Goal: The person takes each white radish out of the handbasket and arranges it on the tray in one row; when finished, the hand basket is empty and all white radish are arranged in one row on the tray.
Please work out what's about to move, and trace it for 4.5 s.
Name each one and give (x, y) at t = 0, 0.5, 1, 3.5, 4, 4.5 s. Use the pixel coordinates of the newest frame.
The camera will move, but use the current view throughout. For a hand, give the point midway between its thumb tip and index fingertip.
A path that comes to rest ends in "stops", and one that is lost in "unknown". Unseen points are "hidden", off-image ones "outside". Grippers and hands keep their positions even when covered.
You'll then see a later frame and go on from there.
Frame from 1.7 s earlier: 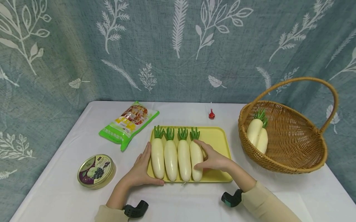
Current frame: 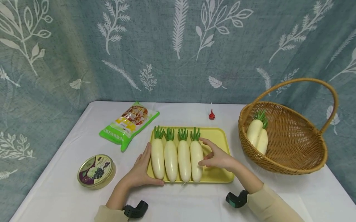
right hand: (191, 149) (196, 146) (203, 144) (264, 114) (266, 112) (262, 119)

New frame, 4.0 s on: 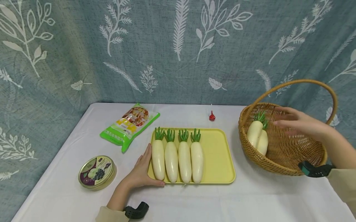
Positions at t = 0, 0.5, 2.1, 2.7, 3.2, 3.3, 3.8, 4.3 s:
white radish with green top: (263, 142) (263, 142) (262, 142) (264, 142) (268, 140) (269, 140) (273, 137) (274, 136)
right hand: (266, 114) (262, 120) (251, 134) (251, 134) (254, 131) (255, 130) (260, 128) (261, 125)

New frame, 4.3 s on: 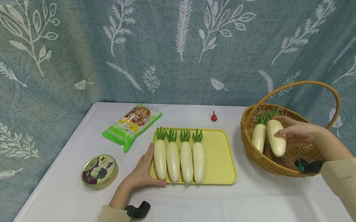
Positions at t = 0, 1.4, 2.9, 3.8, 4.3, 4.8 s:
white radish with green top: (276, 136) (277, 140) (255, 161) (229, 164) (220, 163) (217, 162)
right hand: (264, 126) (264, 126) (242, 145) (217, 150) (210, 151) (207, 149)

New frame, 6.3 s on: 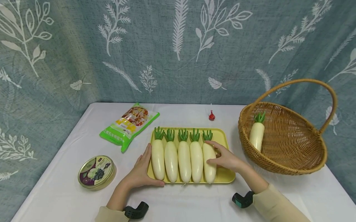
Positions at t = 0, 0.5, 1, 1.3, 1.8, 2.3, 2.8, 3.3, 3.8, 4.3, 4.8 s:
right hand: (199, 149) (199, 149) (202, 145) (205, 144) (210, 141) (221, 134) (237, 127) (254, 116) (259, 112) (254, 117) (250, 123)

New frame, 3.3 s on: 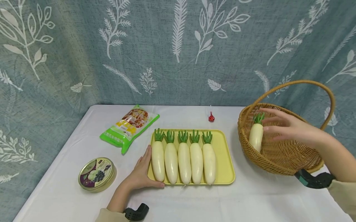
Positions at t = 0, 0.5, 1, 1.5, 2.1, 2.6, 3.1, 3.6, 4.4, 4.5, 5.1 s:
white radish with green top: (256, 138) (256, 138) (256, 138) (256, 138) (256, 138) (255, 137) (256, 138) (259, 136) (269, 132) (270, 133) (276, 134)
right hand: (253, 117) (258, 113) (253, 118) (249, 124) (245, 128) (244, 130) (244, 131) (248, 127) (258, 121) (260, 120) (265, 121)

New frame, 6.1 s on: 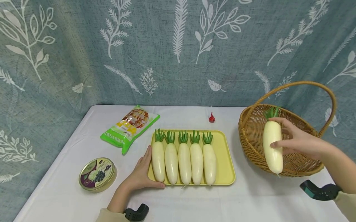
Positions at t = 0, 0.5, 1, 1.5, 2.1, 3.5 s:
white radish with green top: (273, 145) (268, 153) (264, 159) (249, 162) (233, 165) hidden
right hand: (260, 131) (256, 138) (250, 143) (235, 147) (220, 150) unknown

